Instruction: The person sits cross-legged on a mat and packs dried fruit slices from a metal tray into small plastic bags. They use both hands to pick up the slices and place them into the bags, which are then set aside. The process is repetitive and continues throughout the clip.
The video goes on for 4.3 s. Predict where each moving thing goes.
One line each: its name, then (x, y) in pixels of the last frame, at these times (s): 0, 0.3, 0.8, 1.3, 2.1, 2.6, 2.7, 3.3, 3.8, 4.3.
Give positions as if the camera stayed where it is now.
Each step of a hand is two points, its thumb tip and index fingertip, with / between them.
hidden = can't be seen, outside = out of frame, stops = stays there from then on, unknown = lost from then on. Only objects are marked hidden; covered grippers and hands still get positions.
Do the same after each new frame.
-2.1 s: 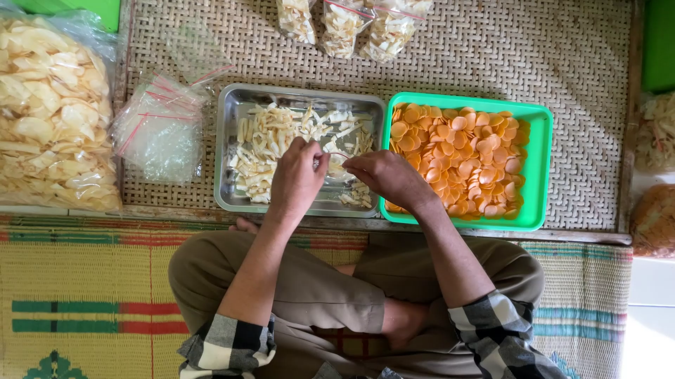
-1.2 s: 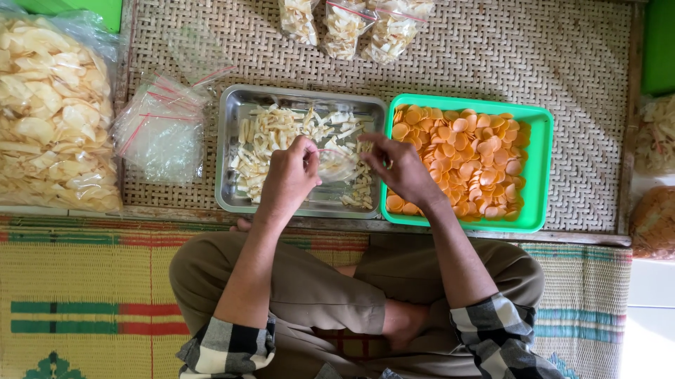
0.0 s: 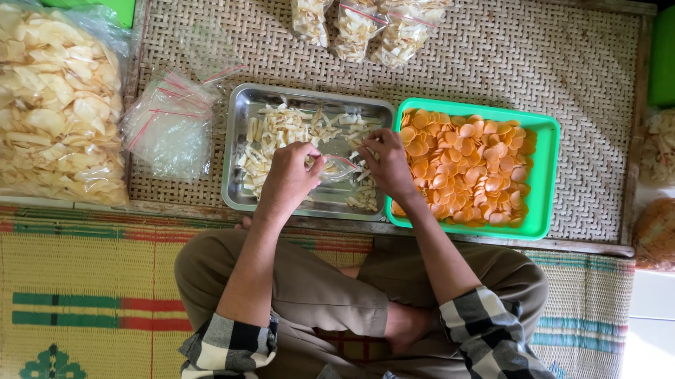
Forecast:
right hand: (358, 147)/(361, 146) (368, 157)/(367, 160) (336, 167)/(338, 166) (350, 169)/(347, 170) (367, 141)/(360, 128) (357, 138)/(357, 137) (356, 142)/(357, 141) (362, 151)/(368, 148) (339, 164)/(343, 160) (348, 172)/(346, 167)

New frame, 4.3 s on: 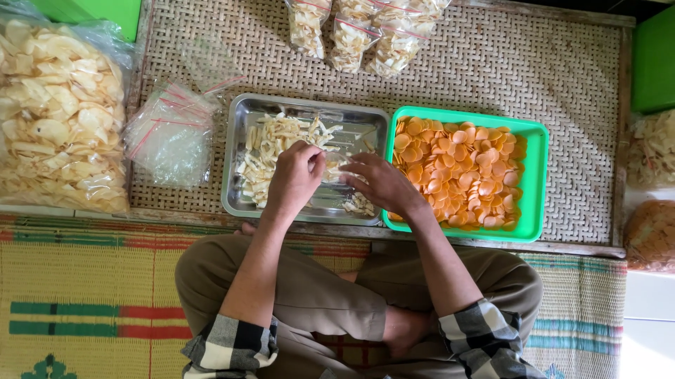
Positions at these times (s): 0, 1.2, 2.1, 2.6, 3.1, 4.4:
left hand: (321, 156)/(322, 159) (322, 168)/(321, 150) (326, 170)/(316, 152) (326, 165)/(321, 159) (319, 158)/(314, 159) (323, 156)/(327, 156)
right hand: (344, 178)/(343, 173) (366, 162)/(363, 162) (332, 166)/(334, 162) (367, 153)/(363, 148) (370, 171)/(357, 163) (335, 167)/(336, 163)

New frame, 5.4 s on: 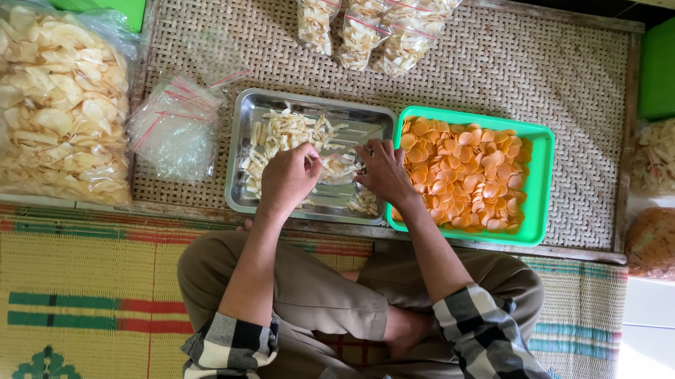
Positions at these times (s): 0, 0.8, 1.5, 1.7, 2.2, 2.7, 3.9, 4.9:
left hand: (317, 164)/(317, 162) (323, 163)/(326, 162) (332, 162)/(332, 164) (331, 160)/(333, 161) (333, 160)/(332, 161) (338, 165)/(340, 161) (335, 155)/(336, 151) (332, 150)/(334, 146)
right hand: (356, 181)/(355, 151) (359, 170)/(359, 166) (344, 166)/(344, 159) (341, 166)/(341, 161) (358, 176)/(355, 176) (362, 187)/(360, 182) (365, 171)/(363, 171) (365, 188)/(366, 189)

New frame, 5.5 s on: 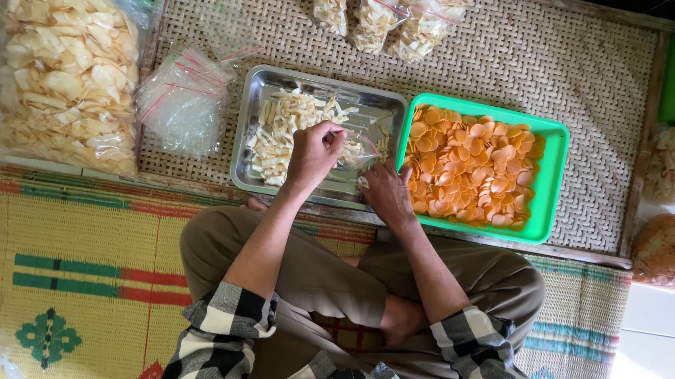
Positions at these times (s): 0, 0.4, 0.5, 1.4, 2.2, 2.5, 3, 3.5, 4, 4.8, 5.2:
left hand: (343, 135)/(346, 133) (343, 138)/(345, 135) (344, 140)/(347, 138) (346, 140)/(348, 140) (343, 135)/(345, 136) (339, 134)/(341, 135) (341, 136)/(342, 136) (343, 138)/(344, 138) (347, 139)/(348, 140) (352, 139)/(352, 140) (357, 143)/(356, 142)
right hand: (362, 192)/(367, 179) (367, 187)/(370, 182) (368, 185)/(371, 181) (356, 151)/(358, 150) (389, 166)/(388, 155) (388, 170)/(379, 172) (379, 189)/(376, 185) (370, 188)/(376, 188) (378, 160)/(381, 154) (373, 159)/(369, 154) (375, 170)/(371, 170)

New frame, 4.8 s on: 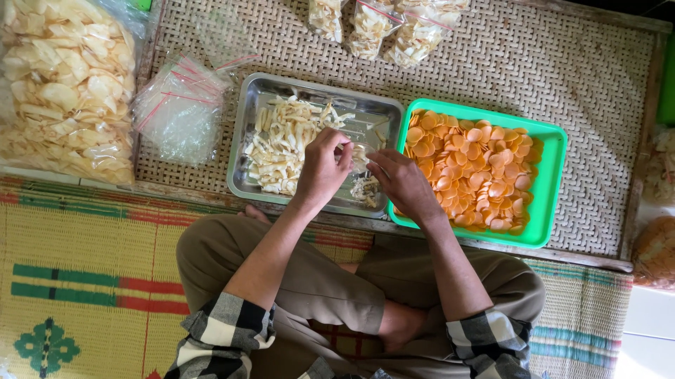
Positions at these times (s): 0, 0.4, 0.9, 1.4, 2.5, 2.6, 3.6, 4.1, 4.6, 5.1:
right hand: (368, 165)/(365, 160) (371, 176)/(367, 176) (374, 175)/(371, 173) (380, 192)/(380, 176) (381, 189)/(380, 189) (383, 178)/(380, 173) (374, 163)/(375, 160) (388, 161)/(381, 154) (375, 164)/(392, 152) (388, 155)/(389, 157)

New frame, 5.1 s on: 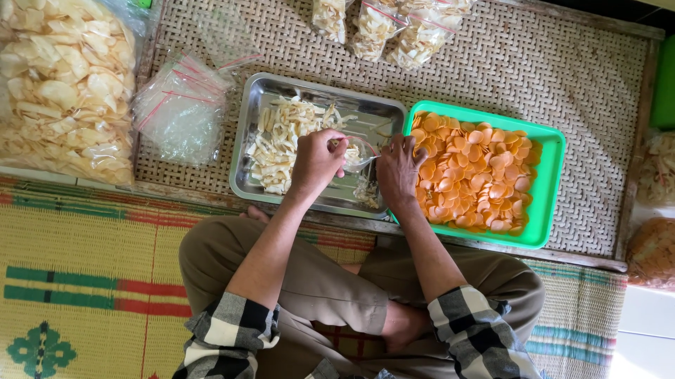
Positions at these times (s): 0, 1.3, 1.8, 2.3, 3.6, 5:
left hand: (346, 143)/(347, 140) (353, 142)/(355, 140) (364, 145)/(360, 149) (361, 144)/(356, 142) (358, 145)/(357, 146) (359, 147)/(357, 148)
right hand: (387, 157)/(387, 159) (358, 154)/(354, 150) (384, 166)/(376, 165) (383, 169)/(382, 167) (338, 193)/(339, 194) (391, 155)/(391, 161)

